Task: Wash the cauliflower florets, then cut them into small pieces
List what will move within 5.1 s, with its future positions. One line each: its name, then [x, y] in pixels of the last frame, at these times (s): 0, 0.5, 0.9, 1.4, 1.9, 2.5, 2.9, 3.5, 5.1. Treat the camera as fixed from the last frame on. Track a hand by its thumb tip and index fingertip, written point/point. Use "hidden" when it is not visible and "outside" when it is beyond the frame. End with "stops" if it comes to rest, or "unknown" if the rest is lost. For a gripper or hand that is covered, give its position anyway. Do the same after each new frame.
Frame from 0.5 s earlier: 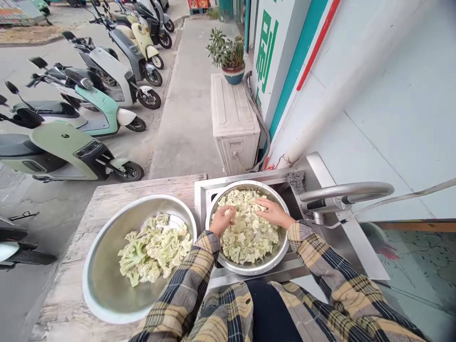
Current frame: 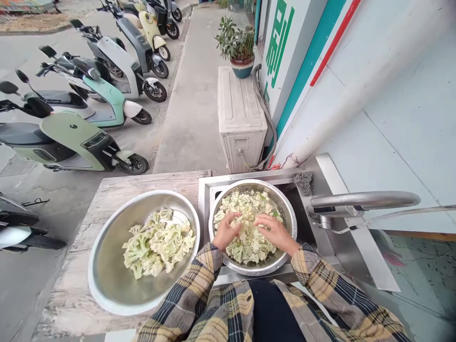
handful of cauliflower florets: [246, 222] [247, 225] [248, 228] [255, 227] [189, 230] hidden hidden hidden hidden
right hand: [260, 228]/[254, 225] [256, 232]/[250, 218] [262, 241]/[252, 235] [262, 234]/[261, 219] [267, 225]/[263, 213] [265, 237]/[256, 222] [266, 213]/[264, 204] [247, 235]/[248, 214] [282, 215]/[272, 213]

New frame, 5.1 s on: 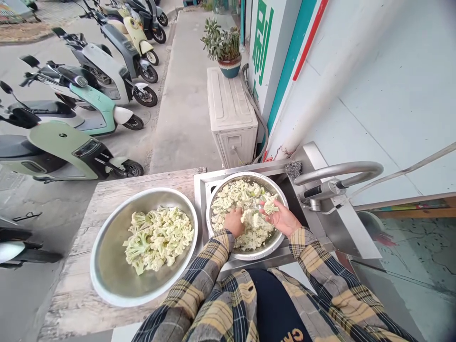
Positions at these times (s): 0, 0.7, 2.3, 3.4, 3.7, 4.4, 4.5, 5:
right hand: [273, 200]/[265, 199] [252, 221]/[251, 217] [245, 207]/[244, 201] [262, 220]/[259, 217] [262, 217]/[260, 210] [254, 222]/[253, 214] [254, 223]/[252, 214] [257, 220]/[257, 212]

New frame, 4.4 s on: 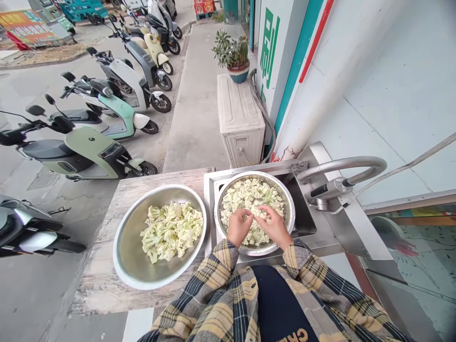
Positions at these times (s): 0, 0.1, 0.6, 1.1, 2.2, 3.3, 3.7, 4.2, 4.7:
handful of cauliflower florets: [259, 214] [260, 214] [259, 212] [262, 213] [261, 212] [258, 212] [251, 218] [241, 221] hidden
left hand: [251, 215]/[251, 217] [251, 215]/[252, 218] [246, 211]/[246, 216] [254, 212]/[255, 215] [251, 212]/[252, 213] [240, 209]/[241, 216] [249, 212]/[251, 206] [246, 217]/[250, 216] [191, 217]/[181, 209]
right hand: [259, 217]/[258, 209] [259, 218]/[258, 210] [262, 214]/[262, 207] [262, 216]/[262, 207] [263, 215]/[263, 208] [263, 213]/[261, 206] [256, 218]/[253, 211] [243, 224]/[239, 208] [258, 213]/[254, 209]

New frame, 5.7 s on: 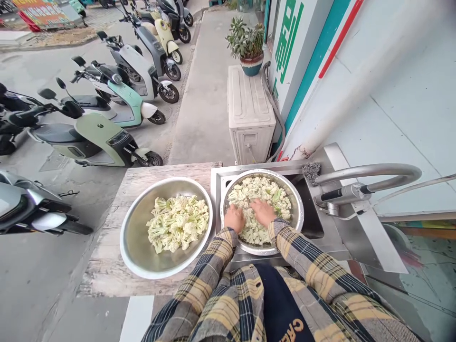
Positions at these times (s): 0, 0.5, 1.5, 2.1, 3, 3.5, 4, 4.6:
handful of cauliflower florets: hidden [246, 217] [229, 210] hidden hidden hidden hidden hidden
handful of cauliflower florets: hidden hidden hidden hidden hidden [255, 215] [247, 217] [243, 224]
right hand: [257, 213]/[249, 207] [258, 223]/[253, 207] [235, 214]/[230, 201] [240, 197]/[236, 189] [261, 227]/[255, 210] [273, 202]/[266, 199] [259, 202]/[248, 194] [275, 198]/[264, 191]

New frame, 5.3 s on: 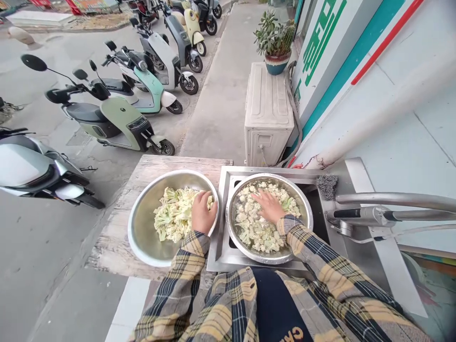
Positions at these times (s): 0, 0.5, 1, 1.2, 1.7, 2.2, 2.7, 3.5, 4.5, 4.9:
handful of cauliflower florets: hidden hidden [255, 197] [258, 208] [232, 212] hidden hidden hidden hidden hidden
handful of cauliflower florets: hidden hidden hidden hidden hidden hidden hidden [243, 210] [257, 220] [253, 227]
left hand: [217, 203]/[215, 193] [250, 208]/[245, 190] [252, 207]/[252, 199] [255, 217]/[254, 199] [230, 221]/[224, 201] [200, 217]/[195, 205] [249, 215]/[251, 202] [237, 206]/[243, 203] [251, 218]/[255, 212] [252, 216]/[255, 214]
right hand: [262, 212]/[252, 196] [267, 203]/[266, 198] [256, 202]/[255, 194] [261, 212]/[259, 203] [236, 219]/[230, 213] [251, 203]/[247, 194] [270, 208]/[268, 195] [268, 215]/[264, 210] [268, 219]/[263, 209] [263, 221]/[257, 212]

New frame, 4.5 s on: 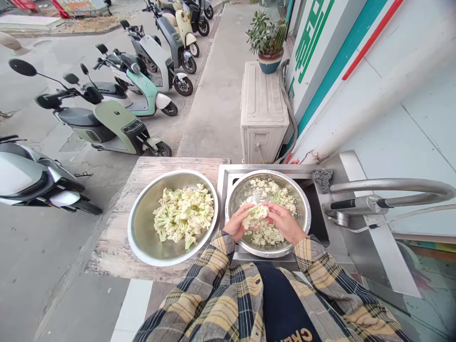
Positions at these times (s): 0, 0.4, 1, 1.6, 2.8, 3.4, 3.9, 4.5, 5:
left hand: [250, 213]/[253, 207] [251, 211]/[254, 209] [200, 205]/[192, 194] [246, 217]/[246, 204] [191, 202]/[184, 194] [255, 210]/[260, 201] [264, 205]/[264, 202] [247, 201]/[256, 204] [258, 223]/[257, 208]
right hand: [266, 213]/[261, 204] [262, 215]/[256, 207] [251, 231]/[242, 218] [279, 208]/[271, 204] [215, 223]/[215, 201] [278, 214]/[270, 209] [294, 207]/[291, 204] [276, 211]/[271, 204] [275, 212]/[274, 207]

